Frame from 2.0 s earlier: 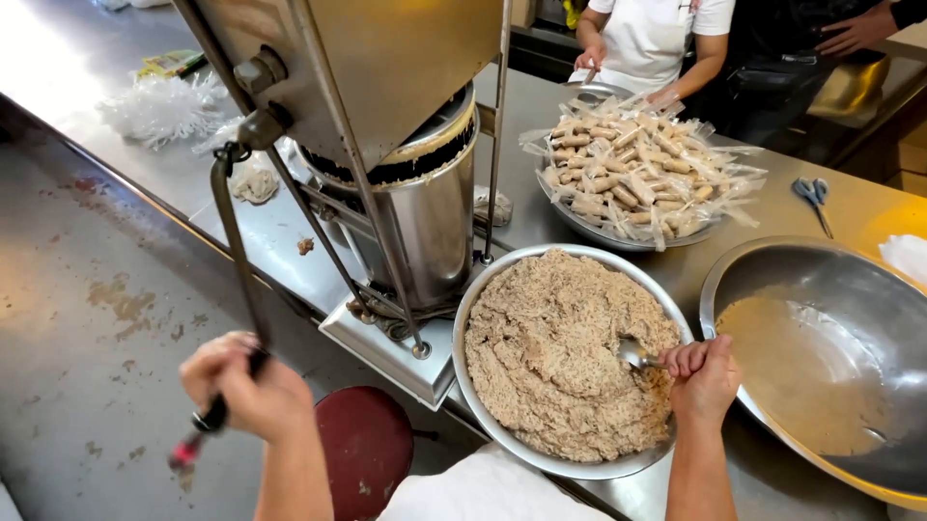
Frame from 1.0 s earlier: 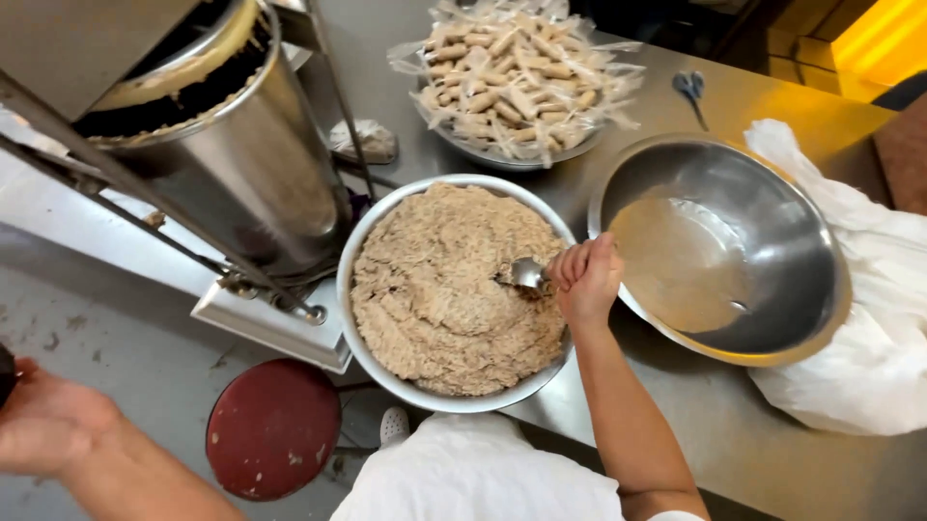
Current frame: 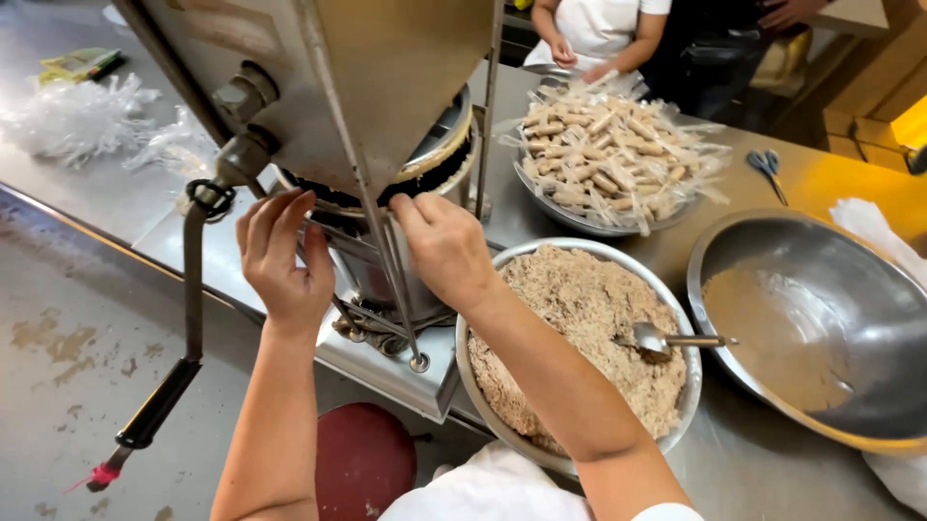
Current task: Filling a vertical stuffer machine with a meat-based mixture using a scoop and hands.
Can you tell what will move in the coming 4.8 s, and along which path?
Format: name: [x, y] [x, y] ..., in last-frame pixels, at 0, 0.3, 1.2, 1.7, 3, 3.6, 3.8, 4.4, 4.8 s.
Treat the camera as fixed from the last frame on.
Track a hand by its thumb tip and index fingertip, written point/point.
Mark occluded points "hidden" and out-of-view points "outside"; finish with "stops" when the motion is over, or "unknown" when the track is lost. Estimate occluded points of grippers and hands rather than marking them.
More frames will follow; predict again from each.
metal scoop: [655, 343] [655, 343] [668, 336] [695, 414] [655, 311] [473, 159] [494, 167] [685, 301] [636, 328]
stainless steel stuffer cylinder: [398, 239] [442, 197] [453, 192] [464, 197] [458, 198] [468, 210] [472, 212] [465, 190] [462, 193]
left hand: [316, 222]/[313, 195] [372, 251]/[382, 211] [387, 245]/[392, 233] [395, 250]/[397, 236] [390, 239]/[403, 230] [401, 244]/[403, 229] [403, 247]/[405, 230] [394, 232]/[401, 229] [390, 236]/[398, 230]
right hand: [402, 210]/[396, 207] [477, 268]/[471, 260] [706, 341]/[725, 365] [718, 437]/[753, 454] [681, 327]/[675, 340] [548, 146]/[566, 149] [561, 160]/[576, 153] [724, 326]/[738, 323] [659, 342]/[675, 356]

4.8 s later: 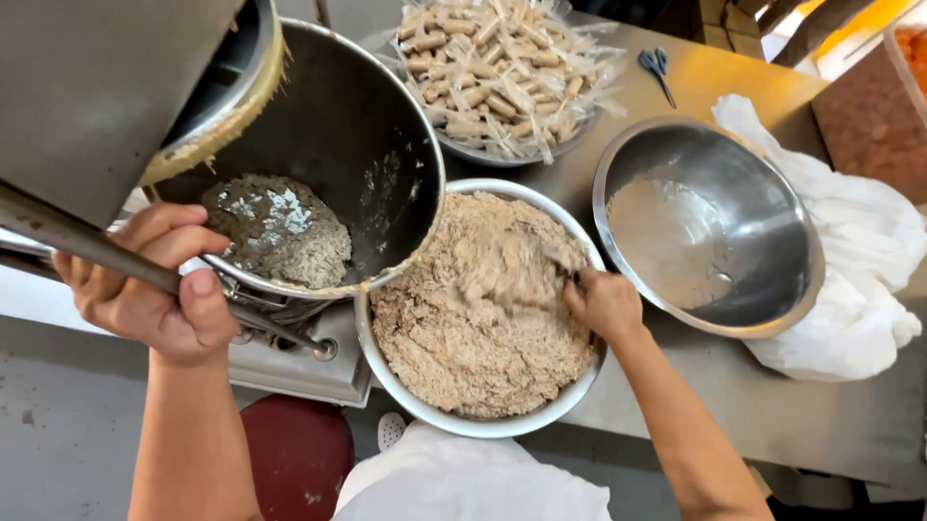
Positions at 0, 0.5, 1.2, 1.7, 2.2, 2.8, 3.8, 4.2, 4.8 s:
metal scoop: [550, 275] [610, 299] [525, 294] [543, 291] [417, 106] [605, 207] [599, 269] [559, 281] [547, 267]
stainless steel stuffer cylinder: [311, 166] [307, 161] [315, 166] [310, 163] [285, 215] [307, 167] [319, 164] [311, 158] [311, 157]
left hand: [193, 269]/[222, 240] [190, 275]/[211, 248] [205, 282]/[226, 260] [222, 289]/[231, 250] [183, 269]/[223, 242] [189, 265]/[227, 243] [203, 270]/[226, 239] [198, 273]/[220, 247] [190, 268]/[222, 252]
right hand: [573, 282]/[589, 293] [628, 325]/[654, 331] [532, 286]/[544, 302] [562, 290]/[576, 301] [470, 132]/[493, 125] [647, 231]/[657, 216] [627, 300]/[630, 302] [568, 286]/[587, 308] [554, 277]/[576, 293]

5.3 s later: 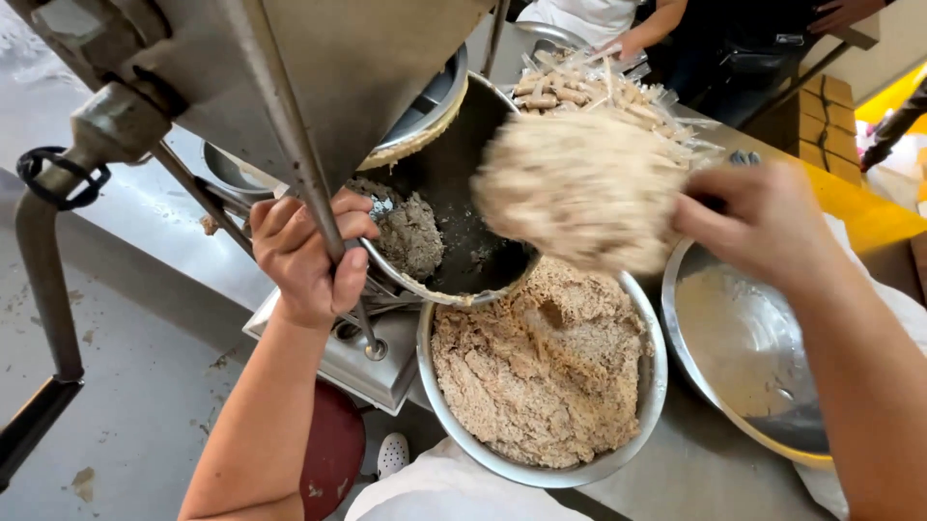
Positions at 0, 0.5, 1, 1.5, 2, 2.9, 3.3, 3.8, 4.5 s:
metal scoop: [616, 195] [496, 183] [644, 219] [643, 397] [575, 377] [689, 233] [455, 160] [427, 192] [516, 172]
stainless steel stuffer cylinder: [442, 203] [444, 209] [458, 190] [443, 198] [444, 185] [459, 184] [453, 206] [446, 195] [464, 189]
left hand: [350, 242]/[374, 235] [348, 244]/[372, 233] [358, 239]/[373, 234] [344, 252]/[353, 237] [338, 257]/[350, 244] [355, 237]/[370, 240] [366, 265]/[376, 239] [360, 249]/[370, 231] [359, 234]/[377, 231]
right hand: [667, 204]/[669, 218] [564, 173]/[564, 142] [701, 254]/[716, 238] [661, 412]/[693, 441] [578, 378]/[600, 401] [732, 263]/[753, 297] [496, 157]/[491, 142] [458, 186]/[468, 196] [565, 176]/[584, 166]

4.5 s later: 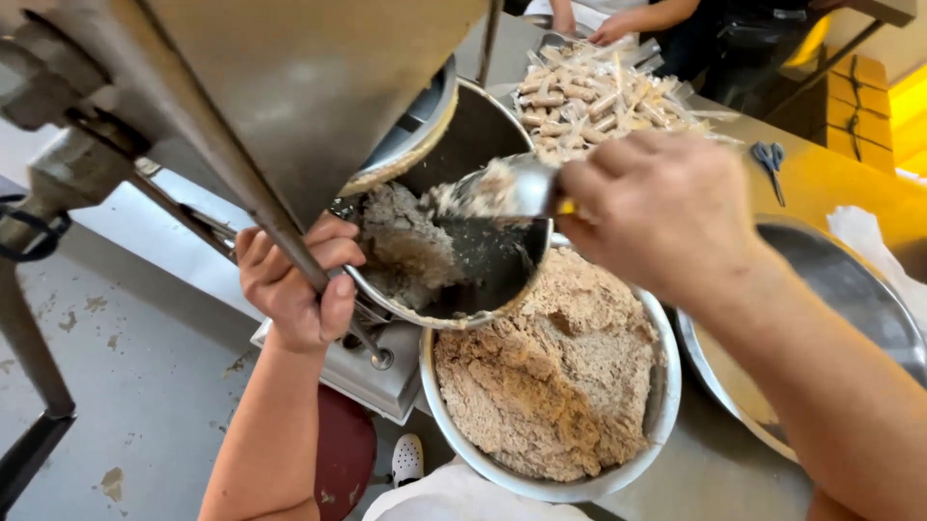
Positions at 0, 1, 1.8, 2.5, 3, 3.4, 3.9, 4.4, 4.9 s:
metal scoop: [507, 192] [598, 299] [599, 338] [591, 364] [675, 377] [455, 195] [483, 190] [682, 265] [564, 233]
stainless steel stuffer cylinder: [449, 217] [443, 200] [437, 201] [440, 205] [447, 209] [444, 232] [453, 229] [452, 210] [446, 197]
left hand: [336, 272]/[362, 262] [331, 269]/[346, 266] [333, 278]/[341, 267] [327, 275]/[346, 269] [335, 267]/[360, 265] [353, 288]/[363, 262] [360, 297]/[371, 269] [344, 267]/[367, 266] [335, 265]/[351, 269]
right hand: [559, 195]/[579, 184] [620, 322]/[640, 316] [619, 353]/[627, 364] [602, 365]/[627, 392] [692, 371]/[688, 387] [489, 216]/[509, 211] [545, 185]/[552, 168] [732, 305]/[742, 297] [580, 239]/[591, 238]

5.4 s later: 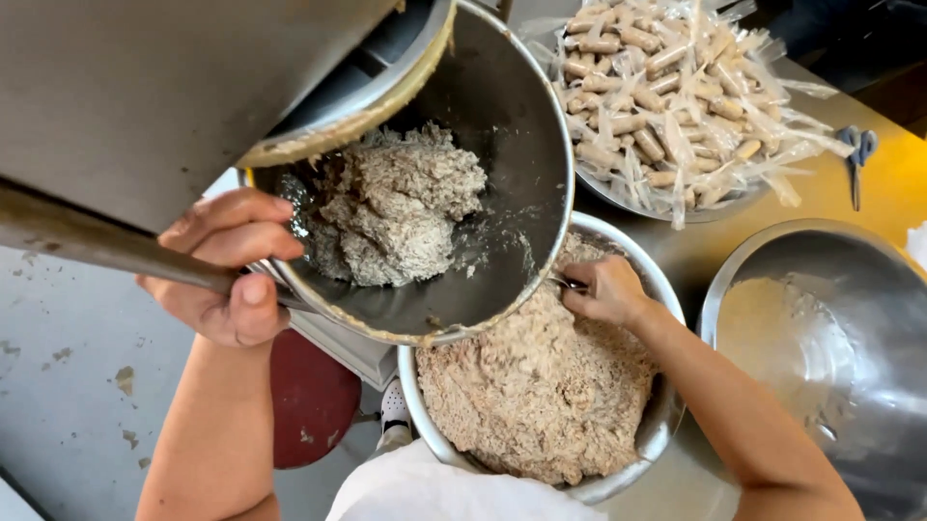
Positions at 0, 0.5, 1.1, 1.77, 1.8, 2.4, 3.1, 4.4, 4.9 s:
metal scoop: [558, 282] [645, 393] [552, 326] [652, 378] [671, 370] [394, 191] [568, 182] [561, 362] [743, 270]
stainless steel stuffer cylinder: [420, 181] [418, 193] [421, 184] [419, 199] [414, 196] [394, 224] [404, 229] [415, 184] [404, 205]
left hand: [253, 273]/[292, 250] [253, 271]/[296, 243] [252, 267]/[295, 255] [248, 267]/[304, 252] [249, 266]/[304, 251] [262, 306]/[301, 257] [243, 287]/[299, 261] [237, 281]/[288, 247] [241, 268]/[297, 255]
right hand: [571, 290]/[565, 288] [649, 405]/[671, 419] [554, 326]/[573, 348] [695, 376]/[710, 421] [715, 379]/[725, 419] [426, 207]/[455, 204] [651, 234]/[676, 188] [569, 371]/[572, 391] [803, 324]/[780, 317]

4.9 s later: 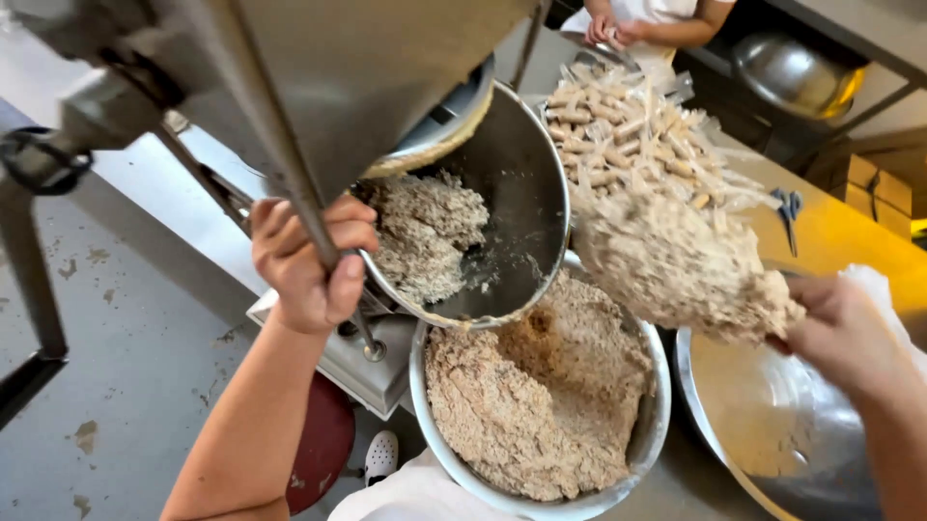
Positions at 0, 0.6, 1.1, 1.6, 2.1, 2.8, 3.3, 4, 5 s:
metal scoop: [702, 282] [448, 186] [512, 157] [519, 170] [512, 189] [683, 306] [631, 364] [554, 357] [650, 359]
left hand: [348, 248]/[372, 250] [364, 269]/[378, 247] [354, 249]/[382, 249] [349, 246]/[377, 245] [350, 242]/[378, 243] [345, 244]/[369, 247] [348, 247]/[362, 244] [346, 251]/[362, 243] [358, 268]/[375, 247]
right hand: [753, 321]/[735, 318] [508, 169]/[508, 161] [564, 155]/[571, 126] [572, 158]/[592, 156] [556, 167]/[566, 160] [729, 349]/[740, 336] [655, 397]/[647, 411] [562, 356]/[568, 376] [691, 372]/[704, 401]

